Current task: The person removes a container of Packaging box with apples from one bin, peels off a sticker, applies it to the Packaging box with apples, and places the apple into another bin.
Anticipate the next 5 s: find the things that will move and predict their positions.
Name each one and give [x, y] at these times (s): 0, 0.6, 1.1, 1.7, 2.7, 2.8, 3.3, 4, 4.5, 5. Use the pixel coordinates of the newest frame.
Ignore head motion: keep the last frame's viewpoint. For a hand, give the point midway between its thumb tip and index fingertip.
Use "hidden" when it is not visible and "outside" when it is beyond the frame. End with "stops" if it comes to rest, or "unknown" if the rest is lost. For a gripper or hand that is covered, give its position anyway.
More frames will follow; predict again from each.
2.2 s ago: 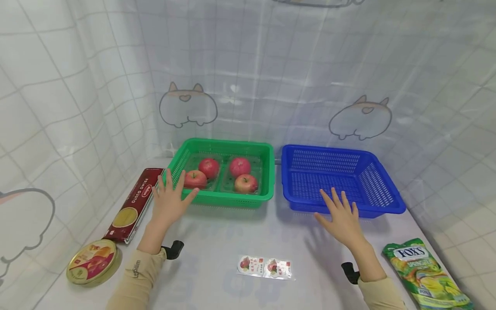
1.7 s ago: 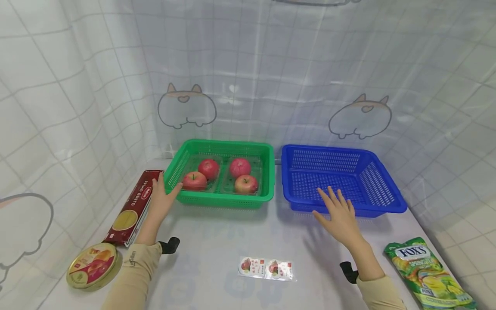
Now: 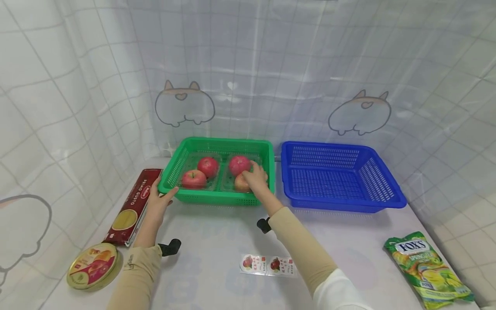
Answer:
clear plastic box of two apples: [241, 174] [242, 174] [242, 174] [243, 168] [240, 156] [241, 155] [238, 155] [239, 159] [246, 167] [253, 172]
left hand: [157, 182] [157, 182] [157, 182] [157, 183] [212, 165] [214, 163] [209, 164] [202, 163] [206, 164] [213, 167]
right hand: [240, 167] [247, 169] [244, 169] [247, 165] [249, 157] [249, 158] [246, 158] [270, 145] [267, 150] [272, 159]

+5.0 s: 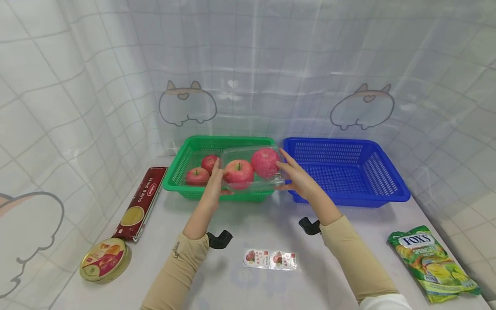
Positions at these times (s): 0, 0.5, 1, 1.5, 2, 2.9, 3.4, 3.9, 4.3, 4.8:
clear plastic box of two apples: [253, 169] [260, 177] [269, 195] [273, 218] [274, 225] stops
left hand: [214, 164] [222, 171] [229, 187] [235, 210] [238, 218] stops
right hand: [272, 156] [283, 167] [294, 188] [298, 211] [297, 219] [294, 219] [293, 219] [288, 223] [265, 268] [268, 268]

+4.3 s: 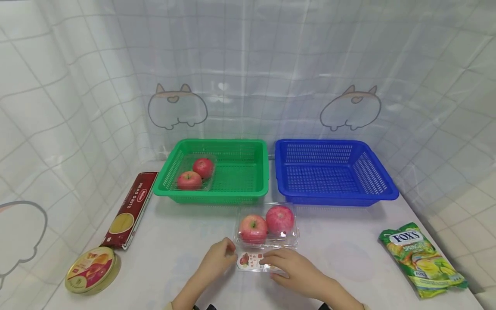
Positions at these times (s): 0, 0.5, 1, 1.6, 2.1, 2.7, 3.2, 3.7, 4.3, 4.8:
white and red fruit sticker: [268, 262] [270, 270] [271, 277] [266, 280] [263, 274] [273, 256] [269, 226] [266, 222] stops
sticker backing strip with a label: [263, 262] [260, 263] [260, 277] [257, 282] [257, 278] [258, 272] stops
left hand: [228, 256] [236, 270] [247, 280] [250, 285] [246, 279] [244, 273] [253, 230] [258, 223] stops
right hand: [259, 271] [263, 271] [257, 275] [254, 283] [260, 279] [265, 252] [270, 222] [262, 219] stops

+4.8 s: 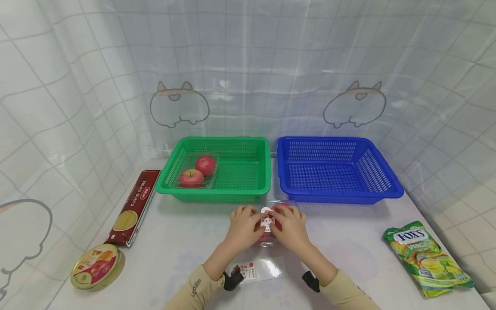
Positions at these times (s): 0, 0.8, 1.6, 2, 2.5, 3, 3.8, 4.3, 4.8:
clear plastic box of two apples: [268, 224] [268, 224] [268, 224] [270, 223] [269, 227] [271, 224] [284, 222] [289, 220] [290, 216]
white and red fruit sticker: [267, 220] [267, 220] [267, 219] [267, 220] [267, 223] [273, 219] [287, 214] [294, 211] [295, 210]
left hand: [258, 223] [256, 218] [238, 206] [240, 208] [238, 211] [231, 205] [243, 210] [253, 216] [254, 215]
right hand: [263, 220] [267, 221] [287, 213] [287, 214] [288, 217] [293, 206] [306, 184] [306, 178] [316, 178]

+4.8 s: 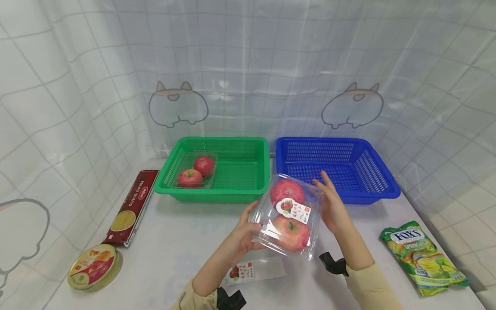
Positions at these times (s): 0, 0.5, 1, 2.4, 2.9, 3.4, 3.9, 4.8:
clear plastic box of two apples: [288, 216] [284, 195] [283, 188] [312, 164] [326, 160] [341, 158] [349, 157] [349, 164]
white and red fruit sticker: [294, 210] [285, 188] [286, 181] [317, 158] [331, 153] [346, 150] [354, 150] [355, 157]
left hand: [252, 214] [250, 203] [254, 197] [274, 183] [279, 182] stops
right hand: [314, 179] [314, 190] [302, 197] [331, 176] [347, 169] [360, 166] [371, 161] [368, 164]

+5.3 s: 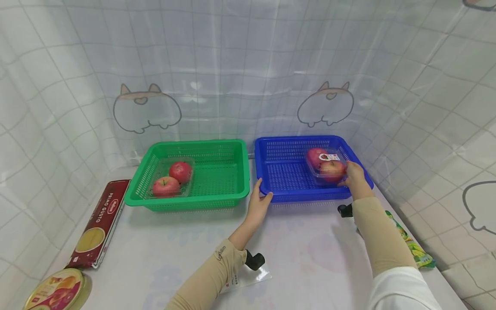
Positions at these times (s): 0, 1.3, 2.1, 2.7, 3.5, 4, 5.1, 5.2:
left hand: [259, 185] [259, 185] [259, 185] [259, 186] [248, 196] [232, 200] [180, 205] [177, 205]
right hand: [341, 160] [340, 161] [336, 150] [309, 155] [280, 167] [267, 174] [234, 182] [231, 183]

